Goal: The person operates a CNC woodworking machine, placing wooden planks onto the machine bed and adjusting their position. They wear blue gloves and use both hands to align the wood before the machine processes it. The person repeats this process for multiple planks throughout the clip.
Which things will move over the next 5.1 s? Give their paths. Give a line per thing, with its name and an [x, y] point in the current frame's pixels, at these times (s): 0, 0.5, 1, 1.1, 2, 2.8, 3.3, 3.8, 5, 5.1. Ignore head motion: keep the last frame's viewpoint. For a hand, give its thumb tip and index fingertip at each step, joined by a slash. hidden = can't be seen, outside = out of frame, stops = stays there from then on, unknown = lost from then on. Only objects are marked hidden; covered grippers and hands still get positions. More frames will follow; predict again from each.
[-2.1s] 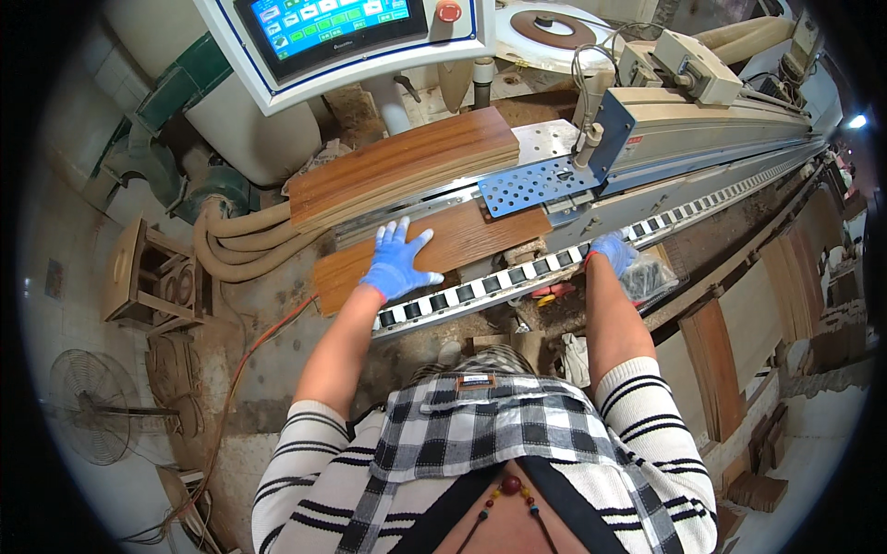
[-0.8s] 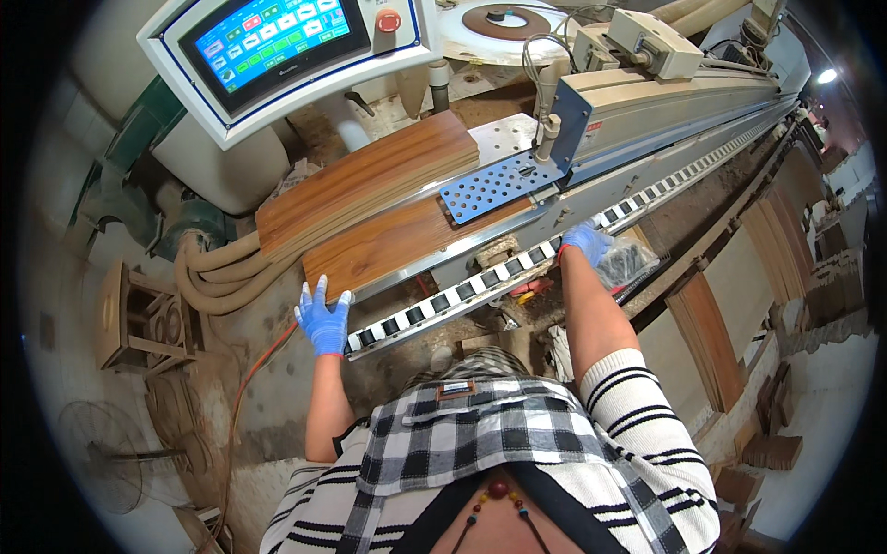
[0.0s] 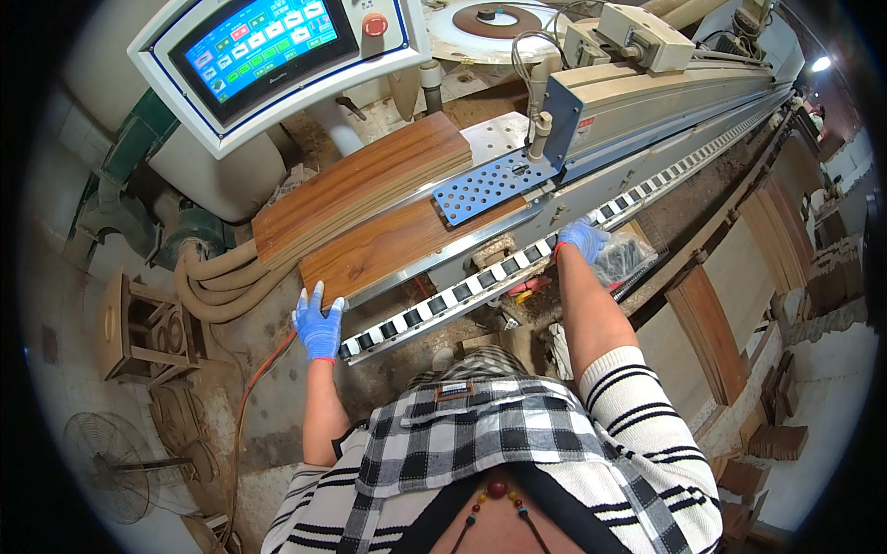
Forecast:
brown wood-grain plank: [406, 237] [407, 236] [445, 226] [454, 223] [526, 203] hidden hidden hidden hidden hidden
brown wood-grain plank: [359, 179] [359, 179] [359, 179] [359, 179] [362, 175] [362, 297] [404, 244] stops
left hand: [341, 301]/[318, 283] [341, 301]/[319, 284] [387, 278]/[364, 261] [400, 270]/[376, 254] [358, 218]/[338, 160] [359, 345]/[332, 280] [407, 254]/[391, 230] [349, 300]/[312, 278] [335, 306]/[313, 289] [335, 305]/[315, 290]

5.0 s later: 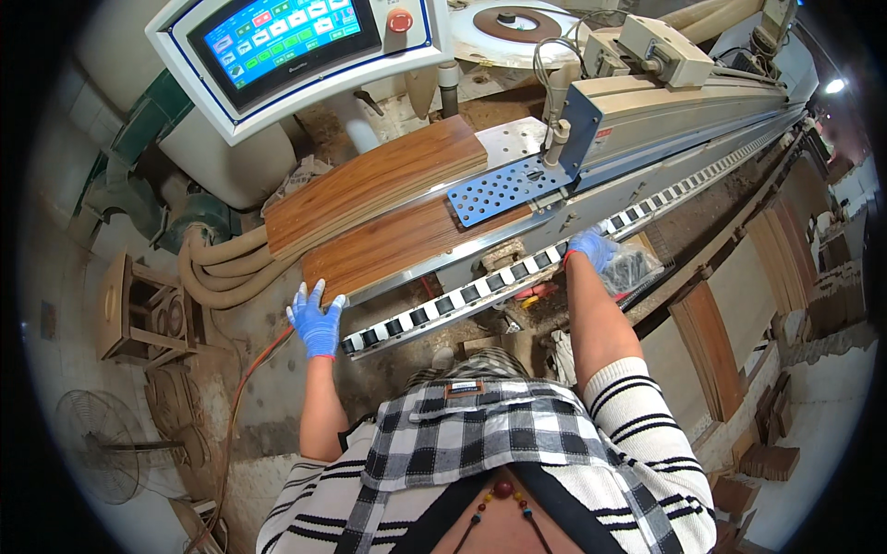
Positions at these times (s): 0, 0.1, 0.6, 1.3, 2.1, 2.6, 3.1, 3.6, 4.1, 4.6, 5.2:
brown wood-grain plank: [413, 237] [413, 237] [438, 230] [504, 211] [504, 211] hidden hidden hidden hidden hidden hidden
brown wood-grain plank: [373, 180] [373, 180] [373, 180] [373, 180] [350, 214] [380, 285] [416, 241] [414, 239] [414, 238] [415, 237] [425, 235]
left hand: [341, 300]/[319, 282] [341, 299]/[321, 282] [375, 284]/[357, 269] [379, 209]/[362, 177] [342, 266]/[316, 204] [375, 329]/[354, 270] [424, 265]/[402, 232] [344, 300]/[316, 278] [343, 297]/[317, 278] [343, 297]/[318, 279] [358, 291]/[336, 272]

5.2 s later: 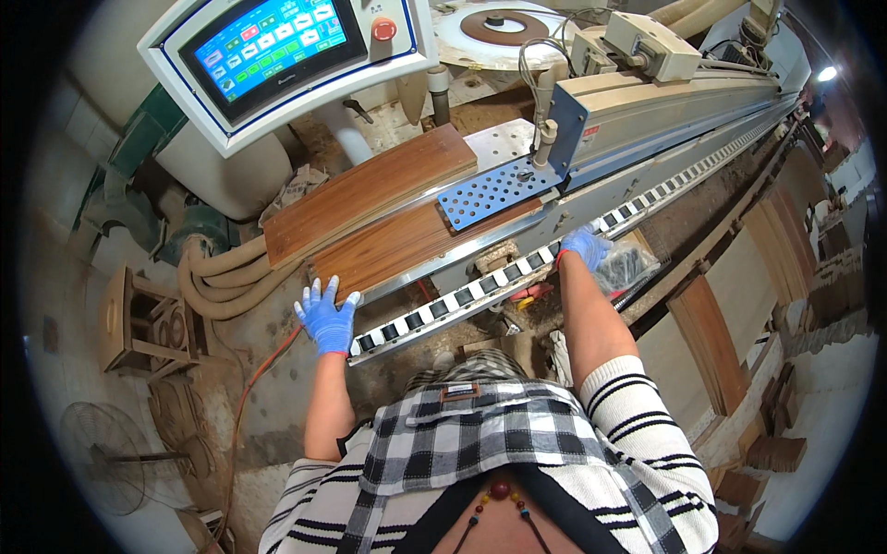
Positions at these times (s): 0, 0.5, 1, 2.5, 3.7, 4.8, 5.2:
brown wood-grain plank: [420, 240] [456, 226] [507, 214] hidden hidden hidden hidden
brown wood-grain plank: [370, 190] [370, 190] [370, 188] [405, 247] [407, 246] [426, 237] [451, 225]
left hand: [355, 297]/[333, 279] [406, 271]/[385, 253] [363, 226]/[341, 174] [413, 272]/[392, 239] [347, 303]/[317, 286] [366, 291]/[341, 279] [403, 272]/[371, 254]

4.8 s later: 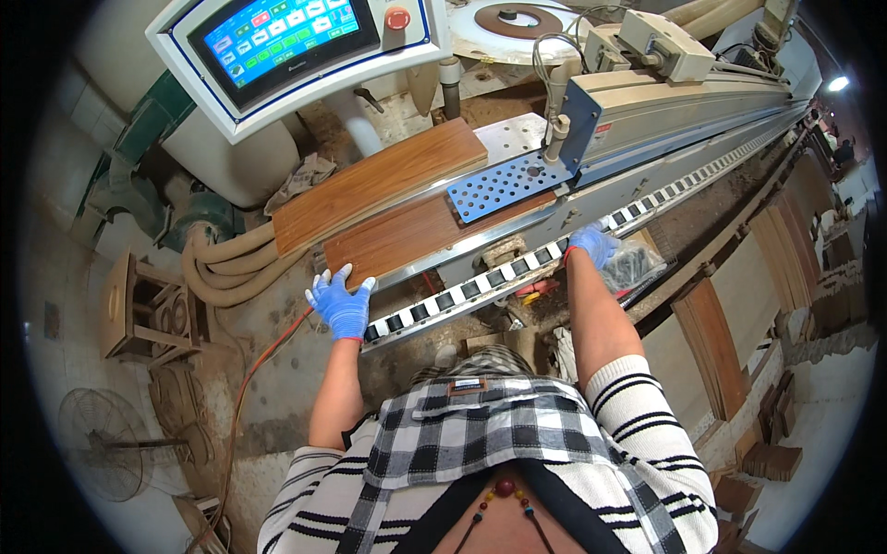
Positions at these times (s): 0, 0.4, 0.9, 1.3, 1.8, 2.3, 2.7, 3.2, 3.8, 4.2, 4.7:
brown wood-grain plank: [435, 229] [461, 217] [497, 199] [497, 199] hidden hidden hidden hidden hidden hidden hidden
brown wood-grain plank: [378, 180] [378, 180] [381, 179] [381, 177] [338, 261] [406, 250] [411, 237] [413, 236] [412, 238] [415, 237] [432, 230]
left hand: [371, 282]/[347, 268] [410, 264]/[377, 245] [376, 217]/[350, 167] [371, 221]/[353, 163] [330, 318]/[298, 255] [406, 281]/[389, 238] [401, 272]/[374, 241] [350, 293]/[322, 276] [347, 294]/[320, 278] [347, 294]/[321, 278] [368, 283]/[342, 267]

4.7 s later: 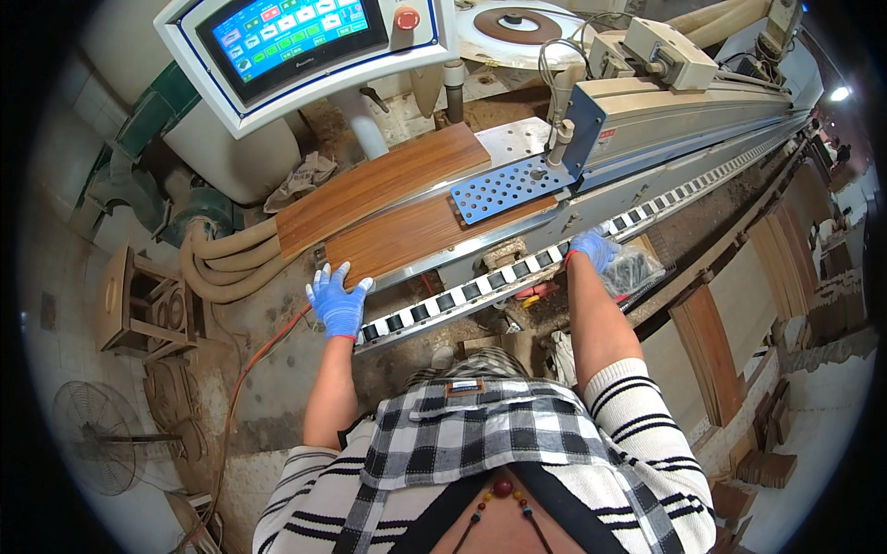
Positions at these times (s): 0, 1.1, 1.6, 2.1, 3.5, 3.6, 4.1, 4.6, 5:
brown wood-grain plank: [437, 230] [514, 195] [514, 195] hidden hidden hidden hidden hidden hidden
brown wood-grain plank: [383, 184] [382, 177] [356, 197] [374, 285] [413, 239] [413, 239] [416, 239] [422, 237] [447, 227]
left hand: [368, 282]/[343, 266] [374, 220]/[357, 166] [343, 252]/[323, 189] [371, 327]/[350, 268] [347, 293]/[318, 274] [347, 293]/[318, 274] [346, 292]/[318, 274] [354, 289]/[326, 271] [381, 278]/[354, 259]

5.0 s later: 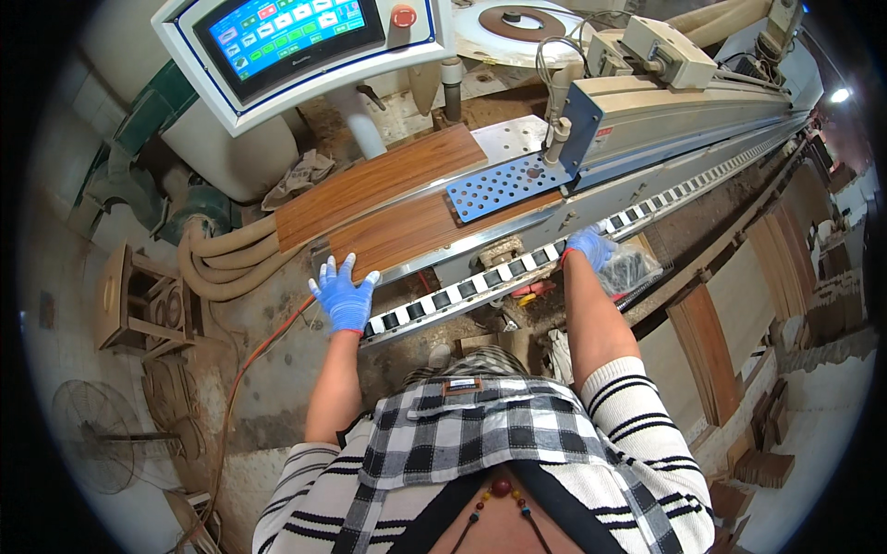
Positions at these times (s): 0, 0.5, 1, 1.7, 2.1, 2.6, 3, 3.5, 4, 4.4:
brown wood-grain plank: [441, 226] [479, 199] [479, 199] hidden hidden hidden hidden hidden hidden hidden
brown wood-grain plank: [381, 181] [381, 181] [383, 178] [370, 272] [406, 236] stops
left hand: [377, 276]/[350, 257] [421, 243]/[399, 222] [375, 218]/[359, 164] [359, 316]/[345, 254] [404, 250]/[394, 232] [398, 267]/[380, 239] [345, 293]/[314, 268] unknown

